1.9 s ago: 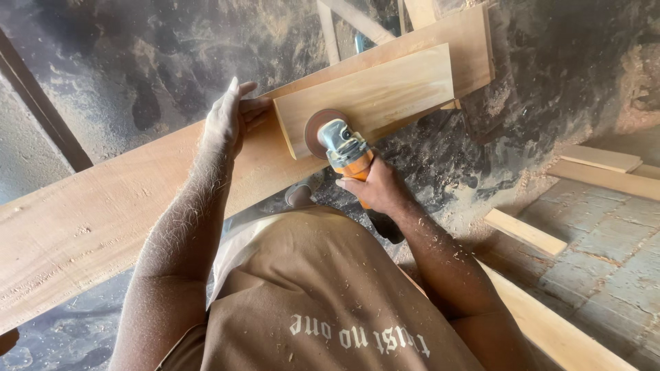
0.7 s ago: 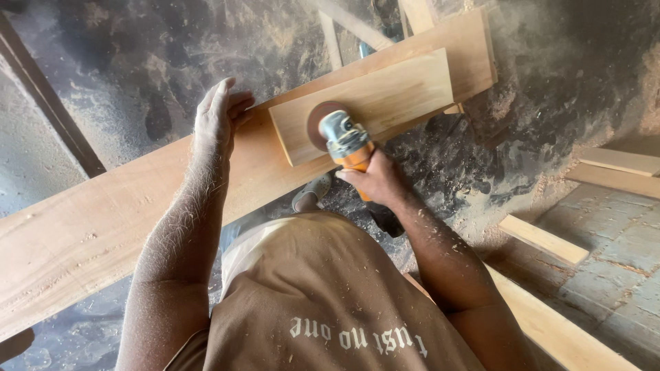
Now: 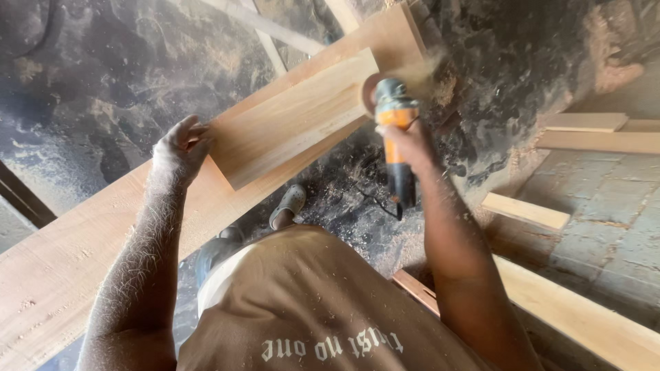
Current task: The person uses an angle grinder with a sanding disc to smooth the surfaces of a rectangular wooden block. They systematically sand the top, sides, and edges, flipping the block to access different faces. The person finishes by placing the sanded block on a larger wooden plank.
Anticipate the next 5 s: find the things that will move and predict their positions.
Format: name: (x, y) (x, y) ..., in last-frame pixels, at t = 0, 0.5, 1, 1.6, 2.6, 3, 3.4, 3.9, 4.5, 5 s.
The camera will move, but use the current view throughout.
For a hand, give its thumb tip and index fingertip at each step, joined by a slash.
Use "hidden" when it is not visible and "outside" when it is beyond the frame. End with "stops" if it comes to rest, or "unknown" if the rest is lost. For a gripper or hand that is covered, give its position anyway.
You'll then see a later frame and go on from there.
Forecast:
orange angle grinder with sanding disc: (396, 129) (324, 170) (364, 157) (327, 158) (317, 168) (348, 113) (425, 121) (425, 165) (411, 167) (349, 189)
rectangular wooden block with slots: (294, 117) (303, 109) (300, 112) (302, 107) (307, 111) (296, 109) (304, 97) (298, 96) (284, 97) (313, 98)
left hand: (209, 141)/(196, 117) (196, 129)/(188, 111) (198, 130)/(188, 111) (177, 130)/(173, 113) (144, 134)/(148, 122) (228, 140)/(209, 105) (278, 164)/(279, 104) (251, 135)/(243, 117) (234, 160)/(192, 125) (240, 150)/(235, 117)
right hand: (383, 130)/(391, 120) (312, 189)/(320, 169) (349, 170)/(357, 156) (315, 176)/(319, 164) (305, 182)/(309, 165) (333, 121)/(339, 110) (419, 117)/(421, 108) (423, 166)/(420, 157) (407, 173)/(401, 161) (337, 216)/(328, 194)

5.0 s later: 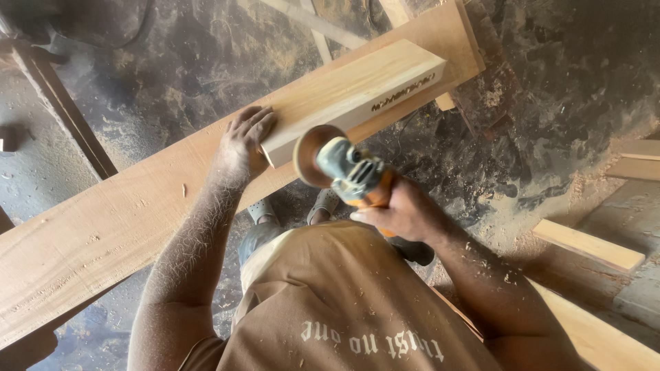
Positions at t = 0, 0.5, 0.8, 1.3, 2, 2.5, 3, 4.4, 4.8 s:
orange angle grinder with sanding disc: (373, 191) (374, 167) (447, 119) (485, 125) (427, 163) (432, 172) (436, 172) (361, 197) (371, 171)
rectangular wooden block with slots: (351, 101) (342, 104) (329, 116) (323, 117) (294, 124) (295, 131) (286, 140) (311, 115) (307, 124)
left hand: (274, 145)/(273, 112) (263, 152)/(267, 119) (262, 161)/(265, 131) (273, 181)/(256, 151) (236, 204)/(200, 175) (270, 221)/(255, 172) (245, 216)/(204, 186) (283, 203)/(262, 174) (280, 210)/(262, 184)
right hand: (357, 217)/(351, 193) (356, 188)/(356, 163) (432, 129)/(433, 119) (480, 127)/(477, 104) (417, 171)/(413, 148) (424, 175)/(420, 159) (428, 177)/(426, 159) (353, 237)/(335, 202) (363, 197)/(349, 171)

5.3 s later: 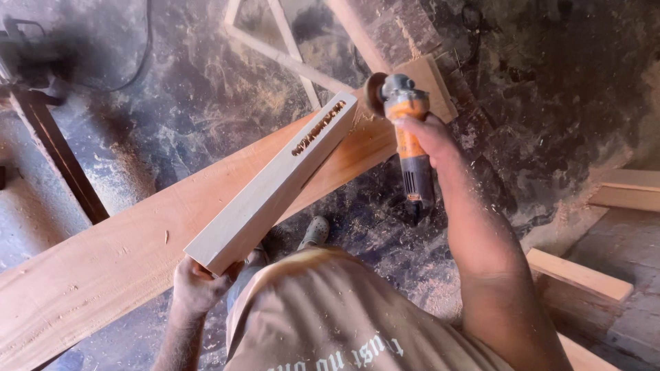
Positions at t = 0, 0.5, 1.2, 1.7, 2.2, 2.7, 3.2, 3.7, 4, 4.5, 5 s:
orange angle grinder with sanding disc: (408, 126) (441, 193) (422, 179) (423, 177) (395, 203) (337, 258) (370, 156) (416, 140) (426, 214) (401, 275) (404, 227)
rectangular wooden block with slots: (276, 183) (264, 170) (239, 165) (250, 211) (264, 206) (288, 194) (271, 211) (284, 212) (291, 209) (349, 186) (367, 177)
left hand: (239, 264)/(225, 241) (212, 241)/(215, 219) (273, 233)/(238, 192) (220, 285)/(214, 282) (250, 285)/(214, 258) (271, 271)/(236, 238) (256, 284)/(223, 259) (230, 287)/(222, 258) (227, 255)/(233, 236) (278, 221)/(293, 189) (283, 216)/(294, 198)
right hand: (398, 122)/(399, 119) (440, 188)/(433, 181) (421, 175)/(412, 167) (419, 176)/(411, 164) (395, 211)/(375, 192) (341, 298)/(319, 255) (360, 169)/(350, 150) (413, 140)/(406, 130) (424, 214)/(410, 194) (392, 294)/(377, 263) (391, 244)/(380, 219)

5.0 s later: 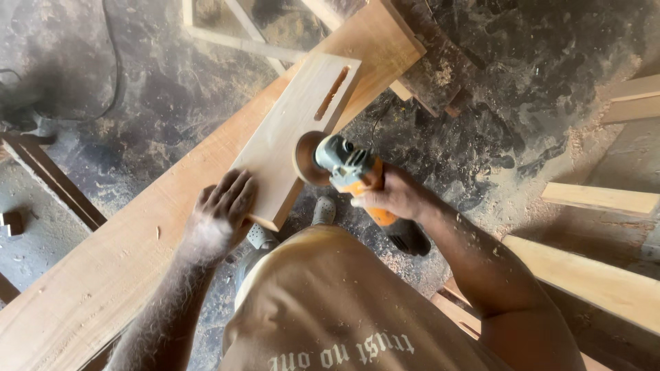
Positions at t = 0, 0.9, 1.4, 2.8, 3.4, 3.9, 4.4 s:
orange angle grinder with sanding disc: (369, 185) (435, 138) (420, 168) (369, 165) (406, 124) (423, 110) (407, 113)
rectangular wooden block with slots: (292, 139) (286, 149) (280, 124) (42, 357) outside stops
left hand: (250, 201)/(253, 180) (221, 235)/(230, 196) (278, 186)/(260, 129) (120, 344)/outside (360, 208)/(355, 154) (383, 180)/(397, 154) (395, 166)/(389, 150)
right hand: (357, 204)/(345, 182) (435, 134)/(428, 127) (426, 163)/(412, 165) (378, 161)/(366, 154) (425, 105)/(399, 98) (427, 102)/(407, 98) (421, 99)/(389, 97)

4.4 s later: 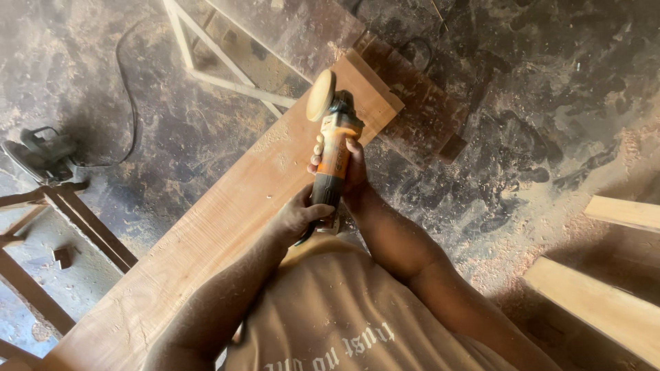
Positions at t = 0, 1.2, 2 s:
orange angle grinder with sanding disc: (335, 153) (338, 120) (354, 101)
left hand: (329, 207)/(334, 186) (273, 209)/(239, 185) outside
right hand: (351, 136)/(321, 136) (334, 130)/(336, 143) (352, 160)/(356, 156)

